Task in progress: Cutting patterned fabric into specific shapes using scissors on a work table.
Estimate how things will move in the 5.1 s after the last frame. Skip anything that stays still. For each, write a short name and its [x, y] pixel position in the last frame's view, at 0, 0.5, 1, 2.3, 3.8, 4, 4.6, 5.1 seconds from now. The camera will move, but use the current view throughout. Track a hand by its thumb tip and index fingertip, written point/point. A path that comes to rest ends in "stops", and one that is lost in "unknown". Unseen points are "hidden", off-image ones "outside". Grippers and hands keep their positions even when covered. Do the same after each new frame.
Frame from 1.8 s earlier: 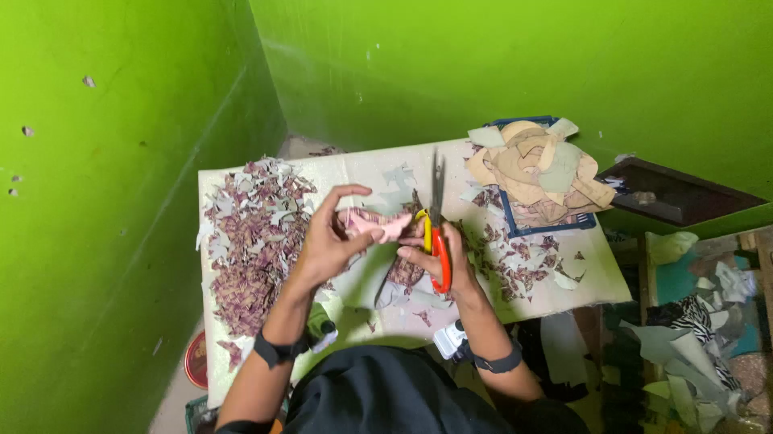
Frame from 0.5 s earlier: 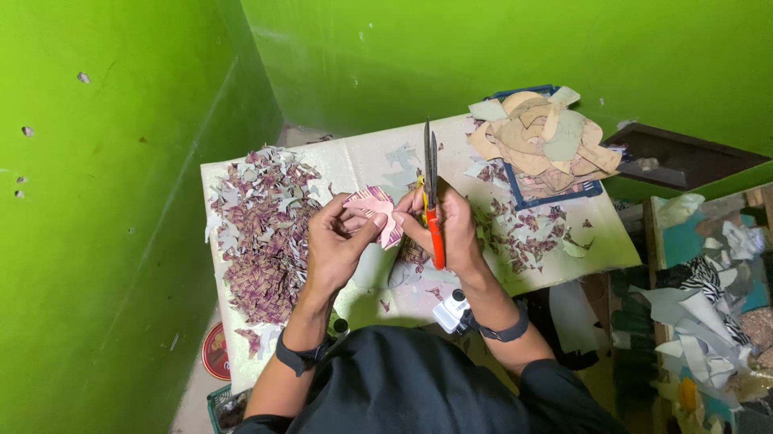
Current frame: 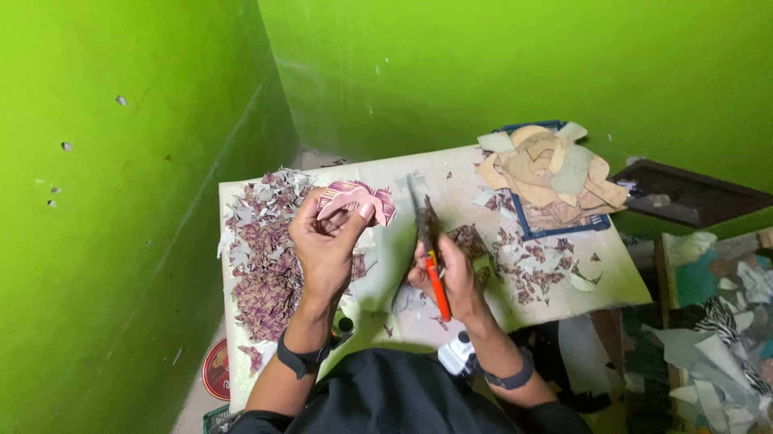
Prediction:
scissors with orange and yellow handles: [429, 250] [413, 264] [408, 263] [412, 257] [449, 243] [459, 244] [462, 245] [421, 277]
pink template piece: [359, 199] [361, 206] [361, 208] [368, 216] [382, 234] [390, 249] [402, 241] [377, 222]
small purple patterned fabric piece: [362, 193] [362, 197] [361, 200] [363, 208] [378, 222] [390, 237] [405, 233] [381, 214]
left hand: [365, 208]/[354, 198] [366, 211]/[352, 203] [368, 215]/[354, 206] [379, 223]/[366, 210] [396, 249]/[391, 231] [399, 269]/[397, 252] [401, 247]/[398, 238] [376, 231]/[369, 219]
right hand: [406, 269]/[421, 254] [411, 297]/[402, 272] [404, 293]/[397, 273] [408, 290]/[410, 278] [422, 264]/[432, 260] [415, 261]/[431, 251] [416, 256]/[433, 249] [421, 312]/[410, 286]

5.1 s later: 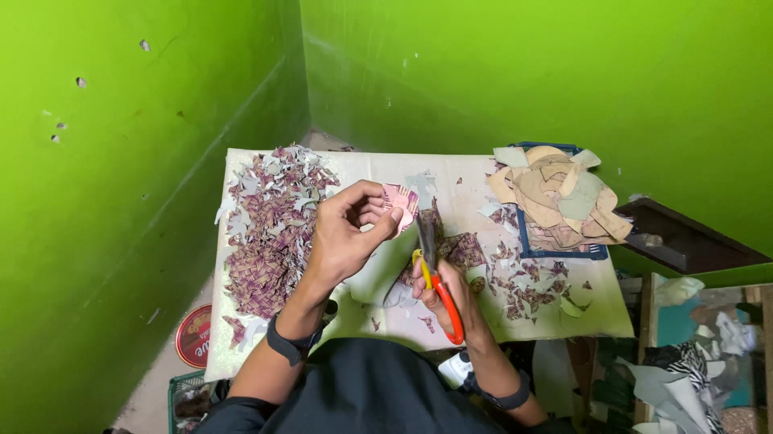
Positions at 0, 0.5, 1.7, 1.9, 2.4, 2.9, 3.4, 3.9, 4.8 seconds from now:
scissors with orange and yellow handles: [431, 266] [429, 262] [437, 264] [438, 267] [437, 265] [460, 247] [490, 248] [543, 236] [587, 253]
pink template piece: [400, 204] [405, 211] [410, 229] [411, 229] [410, 238] [405, 231] [441, 240] [495, 251] [536, 283]
small purple patterned fabric piece: [405, 197] [410, 202] [410, 216] [412, 219] [412, 229] [432, 234] [448, 238] [498, 260] [545, 286]
left hand: [397, 213]/[392, 199] [404, 221]/[400, 209] [411, 239]/[407, 229] [410, 240]/[406, 232] [405, 248]/[403, 241] [404, 229]/[403, 220] [438, 240]/[432, 228] [487, 258]/[496, 245] [534, 304]/[555, 270]
right hand: [429, 301]/[417, 274] [432, 296]/[416, 281] [438, 300]/[427, 285] [442, 305]/[425, 281] [437, 303]/[431, 283] [433, 276]/[444, 265] [450, 257]/[470, 251] [504, 241]/[531, 234] [548, 263]/[569, 260]

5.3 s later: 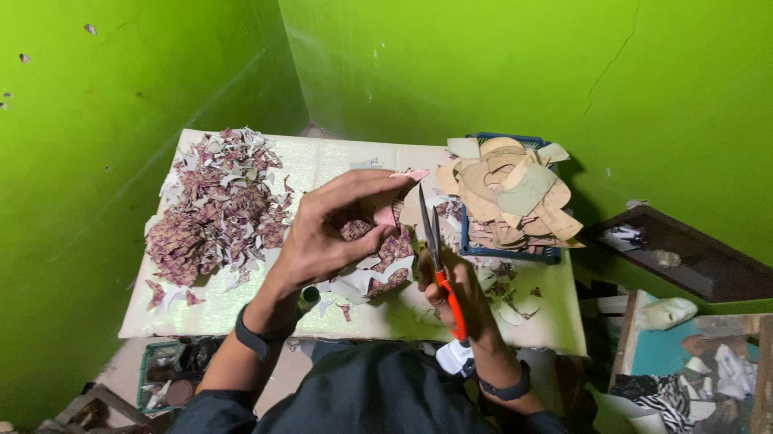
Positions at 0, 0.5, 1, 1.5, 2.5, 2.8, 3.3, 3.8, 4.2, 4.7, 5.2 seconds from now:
scissors with orange and yellow handles: [437, 263] [432, 266] [432, 262] [426, 254] [422, 254] [423, 255] [421, 255] [463, 255] [495, 232] [478, 235] [462, 291]
pink template piece: [388, 210] [412, 208] [407, 205] [398, 199] [397, 206] [397, 206] [399, 208] [371, 211] [395, 239] [378, 234] [366, 207]
small purple patterned fabric piece: [397, 212] [424, 211] [418, 204] hidden hidden hidden hidden hidden [405, 246] [391, 242] [376, 219]
left hand: [387, 229]/[402, 180] [413, 220]/[434, 180] [405, 222]/[425, 171] [401, 209]/[419, 161] [404, 230]/[419, 180] [409, 239]/[421, 180] [401, 231]/[420, 185] [355, 245]/[395, 197] [375, 272]/[416, 229] [359, 263]/[404, 232] [333, 242]/[399, 205]
right hand: [432, 285]/[425, 267] [421, 294]/[414, 269] [430, 302]/[431, 269] [422, 287]/[417, 258] [424, 294]/[409, 270] [426, 292]/[408, 267] [424, 295]/[409, 271] [460, 295]/[443, 272] [439, 241]/[452, 235] [434, 249]/[449, 244] [483, 331]/[464, 300]

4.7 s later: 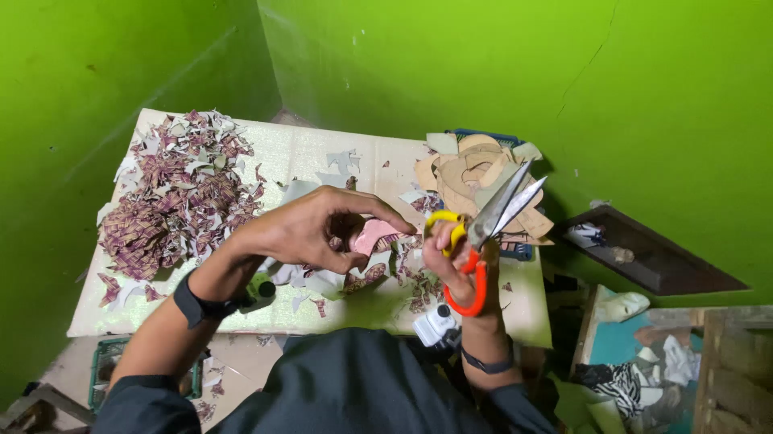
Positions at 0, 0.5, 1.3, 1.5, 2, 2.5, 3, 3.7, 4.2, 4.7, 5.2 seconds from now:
scissors with orange and yellow handles: [475, 237] [456, 294] [462, 283] [460, 279] [459, 282] [457, 282] [453, 281] [436, 261] [434, 270] [444, 227] [436, 230]
pink template piece: [373, 234] [362, 205] [391, 228] [389, 230] [390, 234] [396, 237] [404, 242] [397, 216] [353, 191] [389, 235] [373, 227]
small purple patterned fabric piece: [386, 242] [373, 217] [395, 244] [394, 244] [393, 250] [397, 252] [404, 255] [379, 221] [364, 201] [398, 250] [390, 247]
left hand: [351, 264]/[401, 232] [325, 241]/[398, 203] [355, 261]/[428, 240] [351, 260]/[423, 241] [349, 263]/[425, 246] [357, 264]/[430, 250] [365, 268]/[435, 255] [393, 247]/[429, 200] [361, 218]/[341, 156] [391, 259]/[392, 211] [361, 236]/[372, 215]
right hand: [429, 250]/[445, 245] [479, 337]/[455, 303] [476, 323]/[468, 294] [460, 300]/[463, 290] [470, 320]/[482, 303] [495, 328]/[481, 301] [484, 330]/[466, 302] [441, 299]/[445, 283] [440, 307]/[434, 296] [405, 246]/[421, 238] [402, 246]/[421, 241]

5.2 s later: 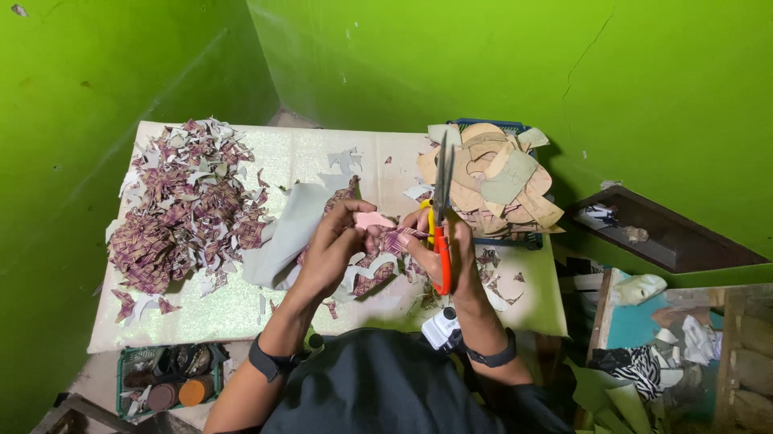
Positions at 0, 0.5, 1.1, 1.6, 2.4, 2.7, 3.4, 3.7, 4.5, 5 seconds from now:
scissors with orange and yellow handles: [437, 219] [435, 228] [423, 259] [420, 254] [415, 253] [411, 251] [406, 245] [404, 250] [421, 284] [422, 283]
small purple patterned fabric piece: [391, 240] [379, 216] [363, 194] [376, 205] [372, 208] [380, 210] [375, 202] [379, 203] [370, 250] [364, 240]
left hand: [362, 231]/[371, 209] [374, 223]/[374, 218] [360, 209]/[356, 198] [371, 219]/[367, 213] [365, 218]/[363, 210] [374, 221]/[369, 212] [375, 214]/[369, 208] [377, 216]/[370, 214] [375, 254]/[368, 253] [366, 241]/[365, 239]
right hand: [404, 238]/[423, 232] [404, 242]/[424, 234] [407, 289]/[438, 270] [402, 283]/[433, 263] [396, 283]/[426, 259] [391, 276]/[419, 250] [388, 267]/[413, 255] [391, 270]/[409, 265] [423, 295]/[436, 287] [427, 298]/[436, 286]

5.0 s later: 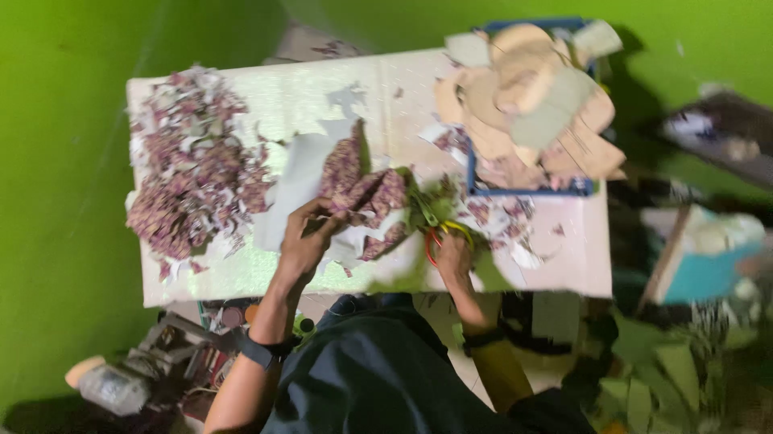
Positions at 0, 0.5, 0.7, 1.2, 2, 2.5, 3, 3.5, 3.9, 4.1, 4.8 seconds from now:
scissors with orange and yellow handles: [435, 227] [411, 231] [411, 231] [411, 231] [411, 231] [411, 231] [429, 227] [430, 224] [438, 225] [435, 222] [403, 199]
pink template piece: hidden hidden hidden hidden [105, 233] [200, 242] [280, 235] [295, 221] [306, 217] [315, 217] [344, 214]
small purple patterned fabric piece: [341, 213] [250, 219] [223, 228] [159, 230] hidden hidden hidden hidden hidden hidden hidden
left hand: [342, 214]/[344, 211] [249, 224]/[246, 218] [219, 235]/[216, 234] [133, 245]/[131, 247] [96, 234]/[115, 220] [175, 250]/[192, 227] [277, 236]/[277, 232] [288, 221]/[288, 219] [304, 221]/[302, 216] [311, 223]/[307, 219] [341, 220]/[335, 218]
right hand: [439, 243]/[450, 230] [316, 245]/[321, 225] [236, 253]/[236, 233] [159, 226]/[165, 220] [96, 234]/[102, 221] [214, 240]/[220, 238] [406, 239]/[408, 238] [436, 249]/[450, 234] [431, 242]/[443, 243] [421, 233]/[429, 239] [364, 230]/[381, 215]

